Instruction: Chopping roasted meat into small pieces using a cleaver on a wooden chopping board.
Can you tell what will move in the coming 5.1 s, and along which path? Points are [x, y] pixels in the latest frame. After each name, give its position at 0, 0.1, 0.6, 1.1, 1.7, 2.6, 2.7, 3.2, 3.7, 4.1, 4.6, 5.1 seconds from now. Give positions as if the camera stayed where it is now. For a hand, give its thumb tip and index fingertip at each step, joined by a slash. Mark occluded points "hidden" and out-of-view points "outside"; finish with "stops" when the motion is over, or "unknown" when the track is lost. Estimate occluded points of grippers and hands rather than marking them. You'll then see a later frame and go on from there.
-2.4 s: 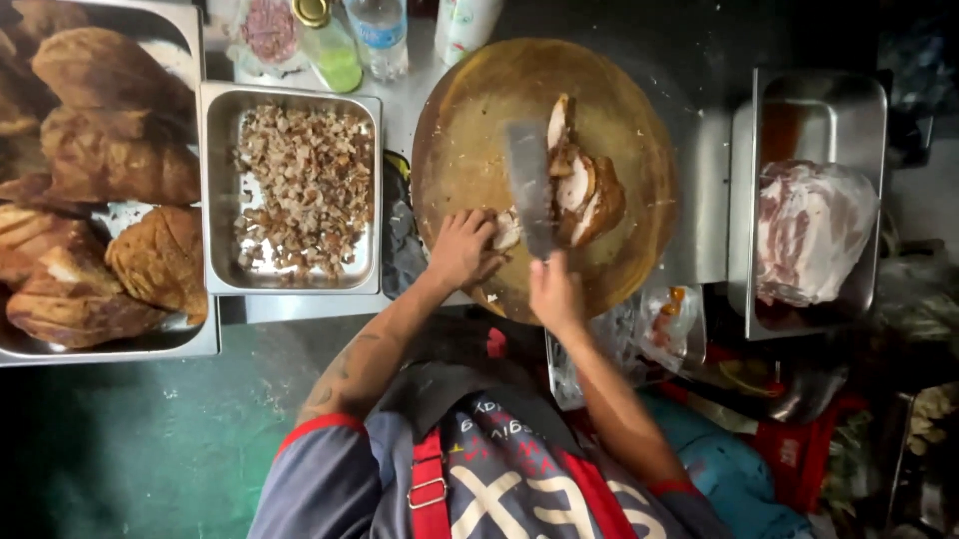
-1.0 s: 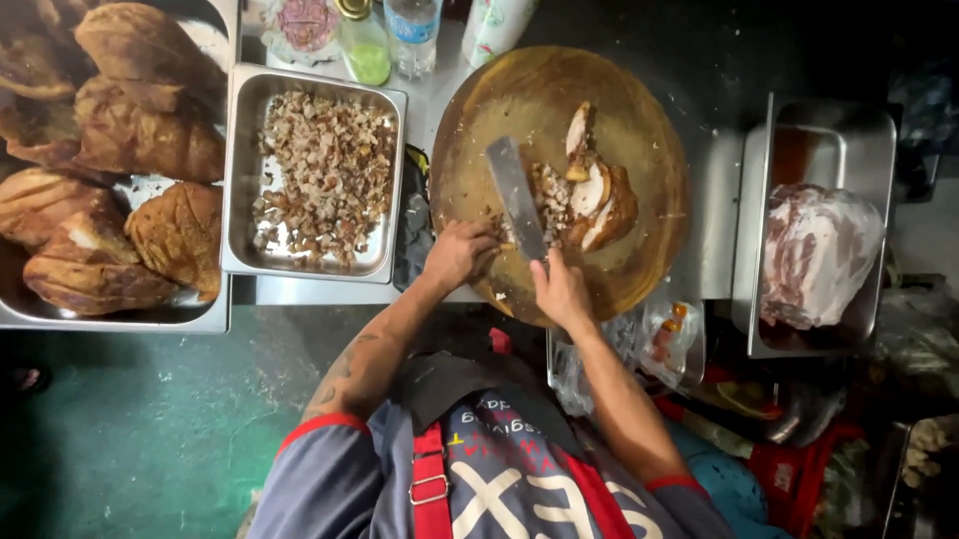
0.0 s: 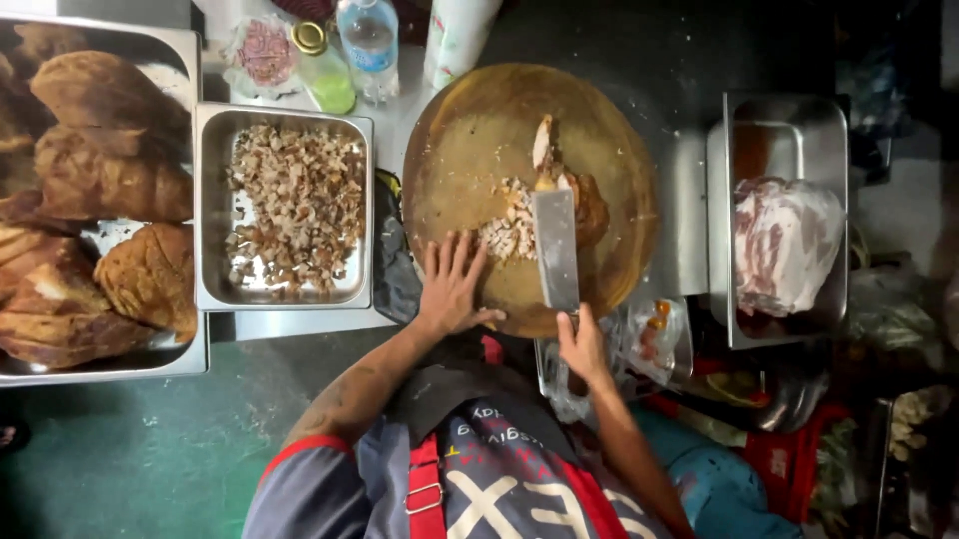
steel cleaver: [557, 255] [564, 260] [566, 213] [566, 219] [552, 261] [569, 283] [563, 291] [518, 290] [501, 265] [377, 262] [538, 253] [570, 264]
pile of diced roasted meat: [511, 226] [511, 226] [532, 221] [536, 237] [508, 250] [522, 261] [526, 266] [522, 256] [495, 234] [290, 230] hidden hidden
slice of roasted meat: [544, 145] [544, 145] [553, 136] [522, 149] stops
left hand: [503, 321]/[486, 247] [508, 305]/[485, 229] [526, 231]/[527, 171] [520, 275]/[530, 225] [495, 291]/[496, 207] [521, 311]/[498, 229] [529, 313]/[503, 233] [546, 273]/[516, 232] [517, 249]/[483, 213] [311, 212]/[283, 205] [294, 228]/[286, 228] [325, 193]/[304, 209]
right hand: [561, 316]/[575, 306] [567, 316]/[580, 309] [570, 270]/[583, 261] [572, 277]/[583, 268] [569, 312]/[580, 303] [578, 336]/[576, 346] [567, 342]/[566, 349] [517, 334]/[515, 338] [506, 319]/[507, 326] [420, 311]/[421, 316] [549, 314]/[555, 325] [574, 324]/[574, 332]

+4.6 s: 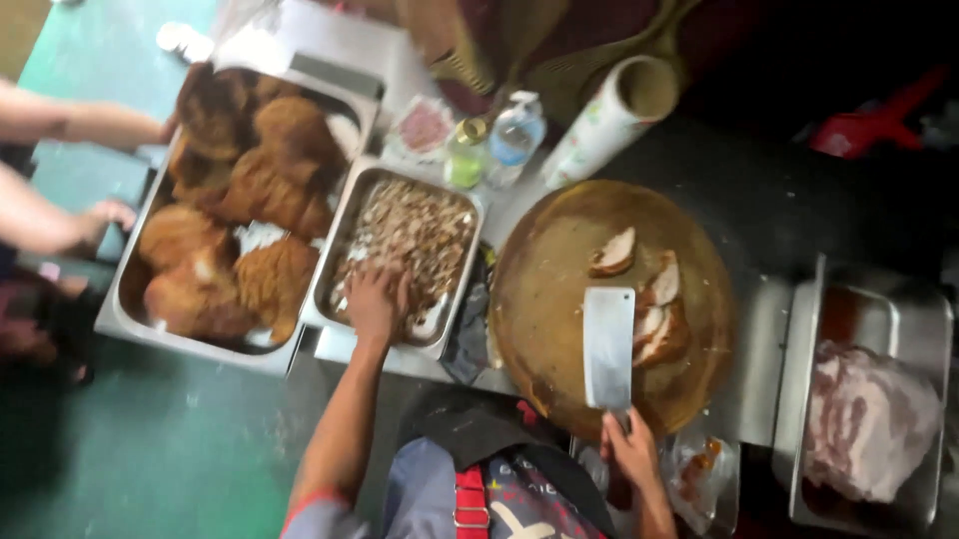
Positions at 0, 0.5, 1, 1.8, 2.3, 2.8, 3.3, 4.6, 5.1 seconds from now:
steel cleaver: [608, 352] [638, 372] [642, 434] [621, 410] [594, 371] [606, 375] [615, 362] [666, 312] [642, 318]
slice of roasted meat: [613, 253] [613, 253] [613, 253] [613, 253] [620, 241] [568, 271] [557, 318] [583, 325] [585, 327]
left hand: [405, 271]/[398, 269] [440, 249]/[419, 258] [587, 314]/[594, 308] [457, 277]/[453, 259] [621, 261]/[636, 235] [574, 281]/[567, 267] [541, 319]/[531, 315] [565, 332]/[565, 326] [567, 332]/[566, 329]
right hand: [606, 415]/[609, 428] [629, 434]/[627, 442] [634, 497]/[646, 497] [630, 477]/[640, 462] [591, 433]/[591, 433] [608, 441]/[621, 428] [616, 424]/[620, 433] [628, 390]/[635, 392] [612, 390]/[619, 393]

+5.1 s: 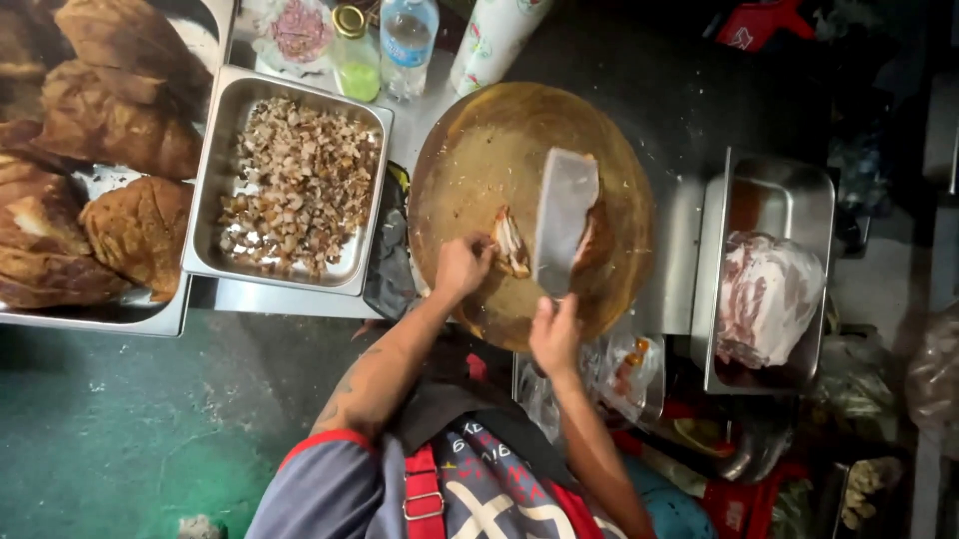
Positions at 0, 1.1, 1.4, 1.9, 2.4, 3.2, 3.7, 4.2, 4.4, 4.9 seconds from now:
steel cleaver: [563, 225] [555, 215] [521, 232] [510, 235] [510, 234] [518, 212] [537, 217] [545, 225] [529, 228] [551, 218]
slice of roasted meat: [509, 243] [506, 244] [499, 243] [492, 243] [488, 246] [490, 251] [500, 247] [506, 251] [500, 254] [512, 246]
left hand: [490, 248]/[489, 246] [480, 251]/[476, 244] [487, 250]/[479, 242] [487, 251]/[481, 244] [478, 251]/[469, 246] [477, 257]/[479, 255] [479, 254]/[480, 250] [488, 260]/[486, 255] [492, 264]/[488, 252] [506, 281]/[492, 227]
right hand: [540, 300]/[547, 302] [543, 297]/[546, 304] [521, 298]/[530, 301] [511, 296]/[519, 297] [514, 294]/[524, 293] [520, 289]/[528, 289] [527, 290]/[541, 286] [532, 293]/[541, 293] [532, 289]/[538, 290] [550, 289]/[561, 288]

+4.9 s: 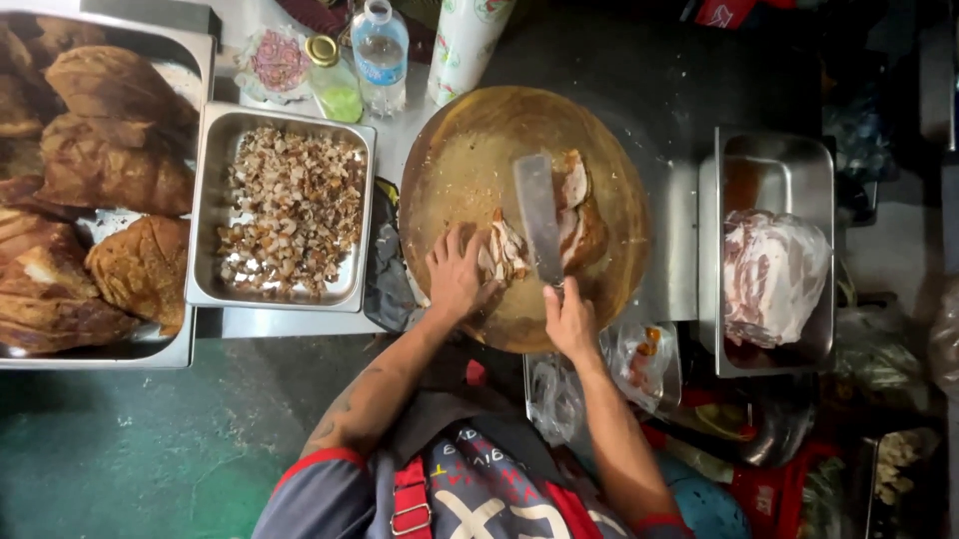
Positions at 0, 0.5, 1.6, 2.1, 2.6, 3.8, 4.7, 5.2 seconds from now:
steel cleaver: [539, 222] [536, 231] [573, 231] [543, 233] [517, 234] [540, 226] [550, 223] [528, 227]
left hand: [500, 288]/[481, 237] [467, 272]/[479, 229] [526, 267]/[524, 251] [510, 283]/[503, 241] [502, 274]/[496, 259] [505, 234]/[507, 207] [508, 285]/[503, 236] [487, 281]/[480, 248]
right hand: [546, 292]/[557, 290] [539, 290]/[548, 286] [575, 294]/[577, 301] [550, 297]/[562, 289] [527, 296]/[537, 290] [546, 288]/[554, 282] [544, 285]/[557, 281] [537, 285]/[546, 283]

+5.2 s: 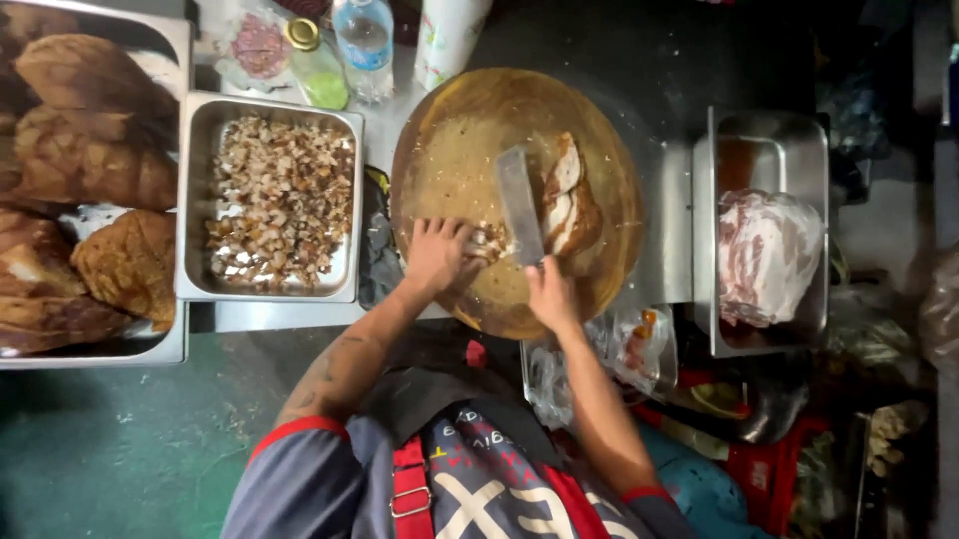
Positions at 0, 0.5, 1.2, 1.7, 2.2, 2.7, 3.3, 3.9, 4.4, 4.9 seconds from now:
steel cleaver: [520, 210] [509, 204] [483, 214] [491, 204] [520, 193] [496, 213] [486, 215] [504, 198] [499, 224] [482, 227]
slice of roasted meat: [484, 243] [474, 237] [464, 238] [464, 238] [483, 233] [472, 230] [470, 239] [478, 240] [474, 243] [471, 249]
left hand: [480, 265]/[472, 232] [474, 260]/[460, 232] [468, 265]/[464, 248] [466, 271]/[456, 240] [472, 247]/[469, 227] [483, 264]/[480, 251] [469, 255]/[472, 250] [480, 269]/[466, 247] [481, 269]/[469, 244] [479, 271]/[474, 256]
right hand: [530, 269]/[539, 267] [520, 268]/[529, 264] [496, 271]/[506, 268] [505, 267]/[513, 267] [524, 264]/[536, 262] [511, 271]/[522, 270] [509, 270]/[518, 269] [522, 264]/[530, 265] [518, 280]/[524, 279] [509, 277]/[517, 270]

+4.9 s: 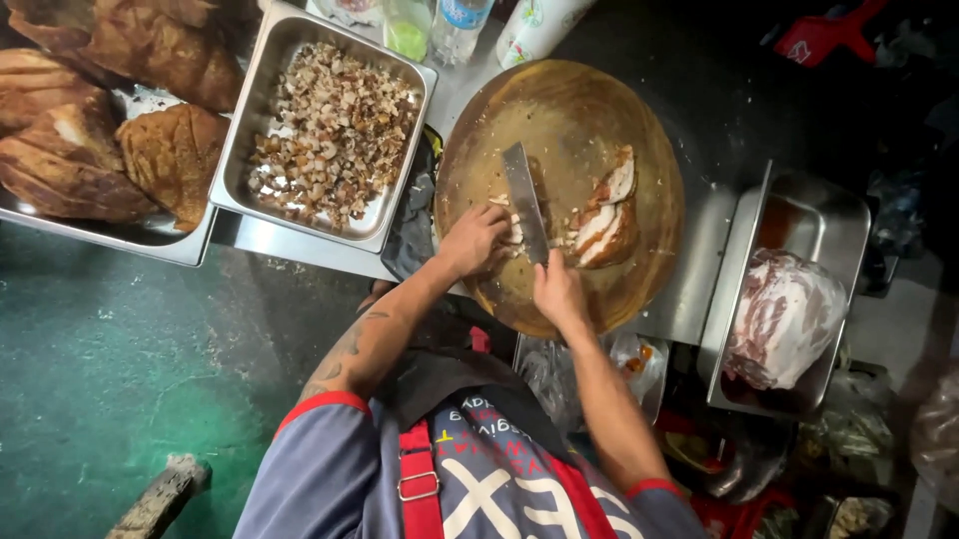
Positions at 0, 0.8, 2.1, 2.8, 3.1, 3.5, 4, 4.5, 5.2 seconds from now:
steel cleaver: [526, 207] [532, 197] [546, 188] [533, 198] [538, 196] [535, 196] [513, 205] [530, 188] [521, 192]
left hand: [509, 250]/[507, 233] [510, 255]/[505, 240] [507, 254]/[506, 227] [503, 249]/[498, 241] [508, 238]/[504, 234] [503, 239]/[501, 237] [493, 251]/[493, 223] [490, 244]/[492, 229] [497, 239]/[496, 239]

